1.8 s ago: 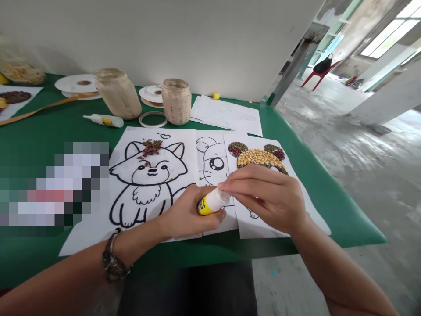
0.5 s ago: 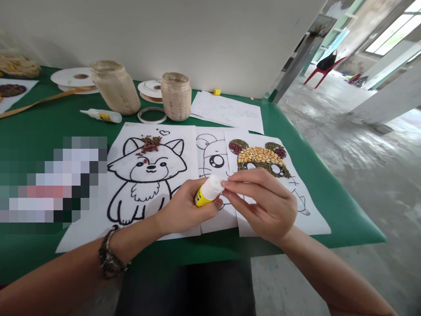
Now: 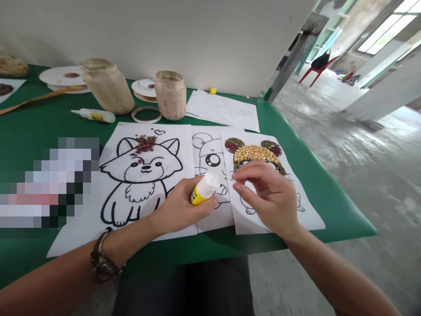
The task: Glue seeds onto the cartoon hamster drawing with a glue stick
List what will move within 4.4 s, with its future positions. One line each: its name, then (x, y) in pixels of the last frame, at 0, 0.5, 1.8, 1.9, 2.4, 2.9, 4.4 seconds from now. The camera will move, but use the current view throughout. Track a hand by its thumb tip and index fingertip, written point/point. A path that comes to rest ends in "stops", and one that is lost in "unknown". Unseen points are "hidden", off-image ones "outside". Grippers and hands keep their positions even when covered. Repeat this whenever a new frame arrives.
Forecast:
right hand: (233, 184)/(231, 181) (223, 191)/(221, 190) (240, 167)/(240, 172) (239, 166)/(239, 170) (240, 167)/(239, 171) stops

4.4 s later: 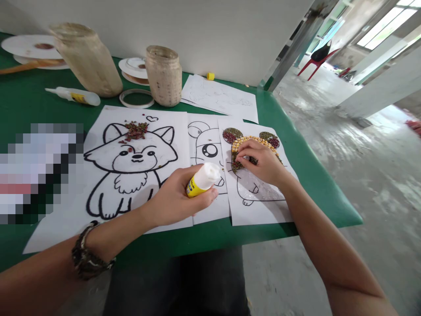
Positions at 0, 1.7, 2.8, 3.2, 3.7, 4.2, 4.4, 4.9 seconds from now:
yellow and white glue stick: (202, 180) (223, 161) (213, 155) (209, 172) (217, 162) (184, 162) (190, 174) (161, 150)
hamster drawing covered with seeds: (261, 170) (261, 170) (261, 170) (261, 170) (258, 170) (257, 163) (257, 161) (256, 154)
left hand: (215, 193)/(206, 197) (234, 159)/(228, 167) (227, 147)/(218, 161) (228, 153)/(216, 174) (233, 145)/(230, 158) (200, 146)/(204, 162) (208, 162)/(207, 171) (173, 137)/(171, 151)
right hand: (238, 158)/(238, 165) (244, 158)/(238, 163) (284, 133)/(288, 139) (302, 137)/(299, 147) (280, 132)/(275, 139) unknown

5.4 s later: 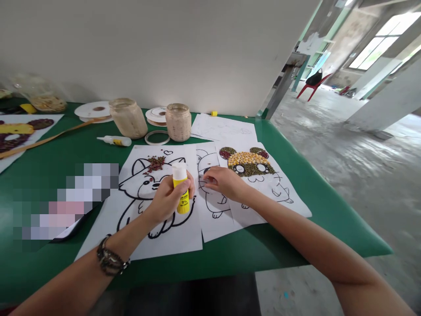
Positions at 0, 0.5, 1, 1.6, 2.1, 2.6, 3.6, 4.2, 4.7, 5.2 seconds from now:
yellow and white glue stick: (181, 187) (197, 205) (206, 215) (201, 207) stops
left hand: (193, 184)/(189, 192) (214, 214)/(204, 212) (221, 234)/(213, 221) (212, 214)/(210, 216) (212, 211)/(207, 212) (211, 215)/(206, 216) stops
right hand: (205, 185)/(205, 184) (217, 173)/(214, 174) (212, 191)/(206, 194) (212, 195)/(204, 187) (211, 198)/(205, 192) (212, 198)/(207, 196) (214, 201)/(211, 202) (214, 203)/(215, 204) (217, 195)/(211, 192) (215, 197)/(208, 190)

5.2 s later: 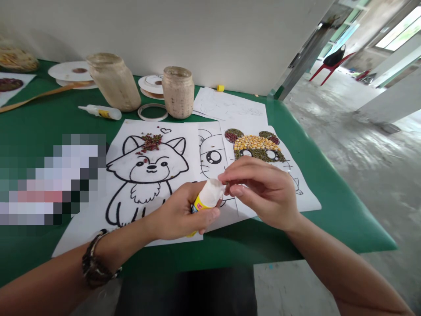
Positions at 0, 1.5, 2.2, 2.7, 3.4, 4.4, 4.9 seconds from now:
yellow and white glue stick: (206, 200) (199, 210) (198, 210) (206, 201) (228, 203) (222, 193) (222, 195)
left hand: (221, 213)/(210, 215) (218, 221)/(208, 222) (215, 221)/(207, 223) (217, 233)/(212, 218) (233, 231)/(220, 229) (233, 221)/(218, 222) (236, 222)/(223, 216)
right hand: (227, 190)/(219, 181) (222, 196)/(214, 197) (219, 199)/(211, 197) (210, 215)/(199, 192) (229, 215)/(221, 183) (228, 213)/(213, 180) (249, 198)/(242, 147)

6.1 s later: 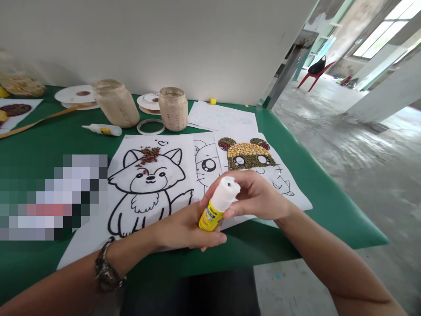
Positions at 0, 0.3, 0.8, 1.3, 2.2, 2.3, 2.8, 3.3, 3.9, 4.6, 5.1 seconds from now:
yellow and white glue stick: (217, 205) (218, 202) (219, 204) (222, 195) (225, 169) (224, 169) (224, 171) (225, 170) (221, 169) (219, 168) (217, 171)
left hand: (226, 238)/(213, 237) (228, 233)/(216, 230) (227, 237)/(213, 237) (229, 228)/(218, 223) (216, 184)/(210, 183) (214, 181)/(211, 192) (206, 171)/(209, 201) (213, 178)/(211, 197) (215, 181)/(212, 189) (215, 182)/(207, 198) (201, 172)/(195, 197)
right hand: (221, 223)/(213, 205) (222, 222)/(207, 199) (222, 217)/(217, 198) (213, 203)/(223, 186) (230, 165)/(233, 153) (232, 164)/(234, 151) (230, 165)/(233, 152) (230, 162)/(232, 152) (227, 164)/(229, 153) (226, 160)/(228, 145) (222, 166)/(223, 143)

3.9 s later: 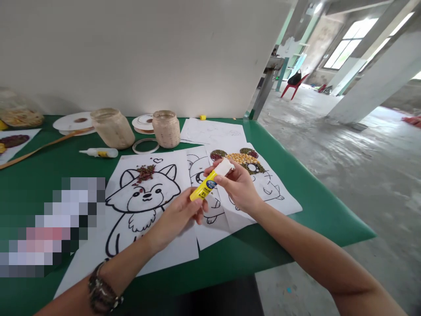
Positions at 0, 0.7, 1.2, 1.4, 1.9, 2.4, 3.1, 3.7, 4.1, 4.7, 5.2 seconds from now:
yellow and white glue stick: (210, 182) (208, 180) (208, 183) (207, 184) (207, 187) (206, 188) (205, 201) (205, 201) (202, 218) (204, 215) (206, 206)
left hand: (206, 193)/(205, 201) (206, 193)/(201, 210) (193, 186)/(189, 210) (202, 196)/(196, 192) (205, 202)/(197, 205) (205, 200)/(198, 202) (208, 221)/(204, 218) (205, 219)/(205, 212) (199, 260)/(197, 242) (208, 247)/(202, 238) (208, 225)/(208, 213)
right hand: (214, 177)/(216, 166) (214, 173)/(215, 159) (211, 178)/(211, 158) (210, 180)/(212, 158) (212, 180)/(215, 156) (209, 187)/(211, 158) (204, 204)/(202, 168) (203, 203)/(203, 168) (211, 213)/(197, 172) (206, 217)/(200, 172) (206, 217)/(198, 173)

